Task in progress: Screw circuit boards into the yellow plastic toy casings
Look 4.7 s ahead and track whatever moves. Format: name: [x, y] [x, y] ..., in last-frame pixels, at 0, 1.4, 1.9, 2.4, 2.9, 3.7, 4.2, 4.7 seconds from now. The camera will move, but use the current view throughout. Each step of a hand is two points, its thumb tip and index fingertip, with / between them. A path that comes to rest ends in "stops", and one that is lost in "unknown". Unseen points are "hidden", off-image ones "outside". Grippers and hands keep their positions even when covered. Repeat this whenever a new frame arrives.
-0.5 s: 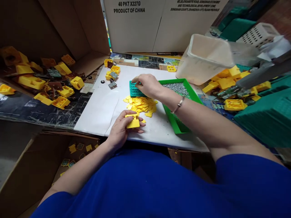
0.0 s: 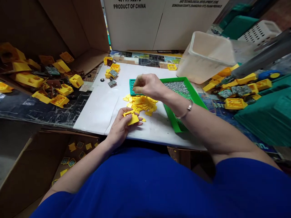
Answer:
yellow plastic toy casing: [131, 117] [123, 124] [128, 123] [137, 123] [142, 124] [145, 126] [152, 127] [164, 124]
grey electric screwdriver: [266, 56] [266, 56] [266, 56] [266, 56] [266, 56] [266, 56] [266, 56] outside
small flat yellow battery cover: hidden [137, 119] [141, 121] [145, 122] [148, 121] [146, 125] [153, 125] [165, 121]
left hand: [135, 115]/[131, 111] [127, 120]/[127, 117] [131, 119]/[131, 116] [140, 120]/[139, 117] [147, 122]/[146, 118] [148, 129]/[149, 122] [161, 127]/[157, 124] [175, 123]/[169, 121]
right hand: [134, 91]/[133, 91] [142, 121]/[141, 122] [146, 121]/[146, 123] [148, 123]/[143, 123] [151, 122]/[147, 118] [144, 123]/[145, 121] [212, 100]/[252, 71] [245, 62]/[217, 68]

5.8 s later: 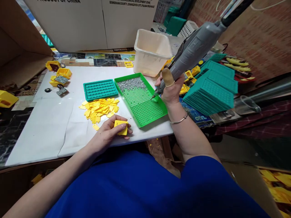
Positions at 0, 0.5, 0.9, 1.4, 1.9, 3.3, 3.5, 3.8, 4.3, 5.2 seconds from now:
grey electric screwdriver: [189, 56] [190, 54] [187, 57] [158, 76] [160, 88] hidden [126, 102] stops
yellow plastic toy casing: [64, 73] [64, 73] [64, 73] [64, 73] [64, 73] [18, 94] [27, 133] [20, 149] [33, 144] [82, 150]
small circuit board with wired buzzer: [61, 80] [61, 80] [61, 80] [61, 80] [61, 80] [51, 100] [45, 148] [49, 147] [55, 138] [97, 132]
left hand: [128, 124]/[126, 123] [126, 124]/[125, 122] [124, 123]/[124, 119] [124, 124]/[125, 120] [125, 126]/[125, 121] [22, 98]/[11, 81] [32, 139]/[18, 128] [31, 153]/[16, 141] [38, 151]/[32, 142] [80, 160]/[82, 140]
right hand: [161, 68]/[156, 74] [164, 66]/[158, 67] [169, 54]/[149, 74] [124, 95]/[129, 97] [124, 121]/[123, 109] unknown

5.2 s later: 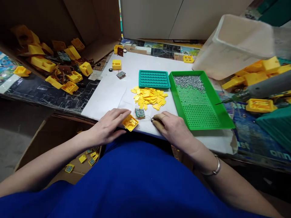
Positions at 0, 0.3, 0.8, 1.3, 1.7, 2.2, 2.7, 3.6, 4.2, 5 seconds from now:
yellow plastic toy casing: [130, 123] [138, 121] [151, 116] [148, 116] [145, 116] [150, 111] [148, 108] [147, 110] [149, 114] [153, 117]
small circuit board with wired buzzer: [140, 113] [140, 109] [162, 106] [162, 110] [162, 114] [155, 119] [149, 123] [147, 120] [148, 114] [153, 118]
left hand: [124, 130]/[134, 115] [135, 127]/[137, 118] [159, 125]/[154, 110] [155, 121]/[151, 109] [154, 119]/[151, 111] [157, 115]/[155, 106] [157, 112]/[152, 103] [153, 114]/[153, 104] [147, 112]/[155, 106] [153, 118]/[159, 109]
right hand: [153, 120]/[153, 119] [154, 117]/[152, 117] [157, 120]/[156, 120] [158, 120]/[153, 105] [159, 117]/[152, 107] [157, 125]/[149, 118] [159, 129]/[150, 126] [156, 124]/[149, 120] [151, 112]/[145, 108] [154, 113]/[150, 111]

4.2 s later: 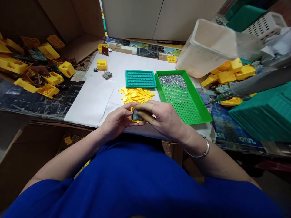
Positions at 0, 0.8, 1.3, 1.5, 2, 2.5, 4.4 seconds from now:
grey electric screwdriver: [268, 79] [268, 79] outside outside outside outside outside
yellow plastic toy casing: [137, 115] [142, 118] [152, 117] [161, 118] [160, 116] [161, 117] [139, 114]
small circuit board with wired buzzer: [136, 115] [142, 119] [152, 117] [161, 118] [160, 116] [161, 117] hidden
left hand: [134, 114]/[142, 107] [141, 119]/[146, 109] [152, 119]/[157, 111] [161, 118]/[164, 112] [161, 117]/[164, 111] [160, 119]/[165, 111] [144, 114]/[142, 111]
right hand: [138, 113]/[132, 110] [141, 114]/[137, 112] [196, 85]/[194, 72] [217, 67]/[205, 62] [239, 60]/[221, 64] [276, 41]/[246, 63] [161, 99]/[158, 96]

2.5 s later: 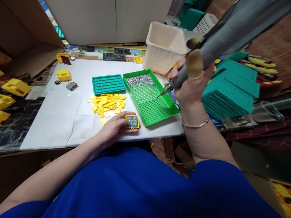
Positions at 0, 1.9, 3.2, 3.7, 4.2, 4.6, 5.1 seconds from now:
grey electric screwdriver: [223, 42] [215, 36] stops
yellow plastic toy casing: [132, 122] [106, 126] [108, 123] [105, 123] [108, 125] [106, 124] [104, 123]
empty teal battery tray: [109, 84] [109, 84] [248, 84] [241, 86] [229, 91] stops
left hand: [131, 124]/[136, 115] [110, 125]/[111, 120] [110, 120]/[112, 117] [107, 116]/[111, 117] [108, 126]/[110, 115] [108, 133]/[107, 115] [112, 130]/[106, 114]
right hand: [191, 45]/[183, 63] [126, 106]/[124, 102] [246, 97]/[238, 89] [231, 98]/[226, 92] [127, 91]/[124, 93] [119, 86]/[119, 91] [105, 121]/[104, 120]

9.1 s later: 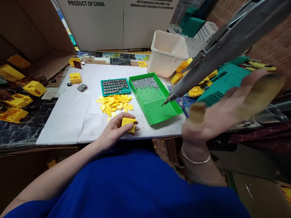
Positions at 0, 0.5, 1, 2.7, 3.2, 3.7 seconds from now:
grey electric screwdriver: [223, 51] [223, 45] [219, 49] [178, 92] [176, 93] [173, 48]
yellow plastic toy casing: [129, 125] [136, 120] [137, 120] [135, 123] hidden hidden
small flat yellow battery cover: [129, 122] [137, 117] [138, 117] [135, 119] hidden hidden
left hand: [136, 124]/[135, 120] [145, 116]/[141, 118] [145, 115]/[141, 117] [139, 121]/[138, 118] unknown
right hand: [180, 103]/[175, 82] [185, 65]/[189, 67] [184, 67]/[186, 66] [152, 109]/[150, 105] [197, 72]/[171, 81] [144, 104]/[158, 83]

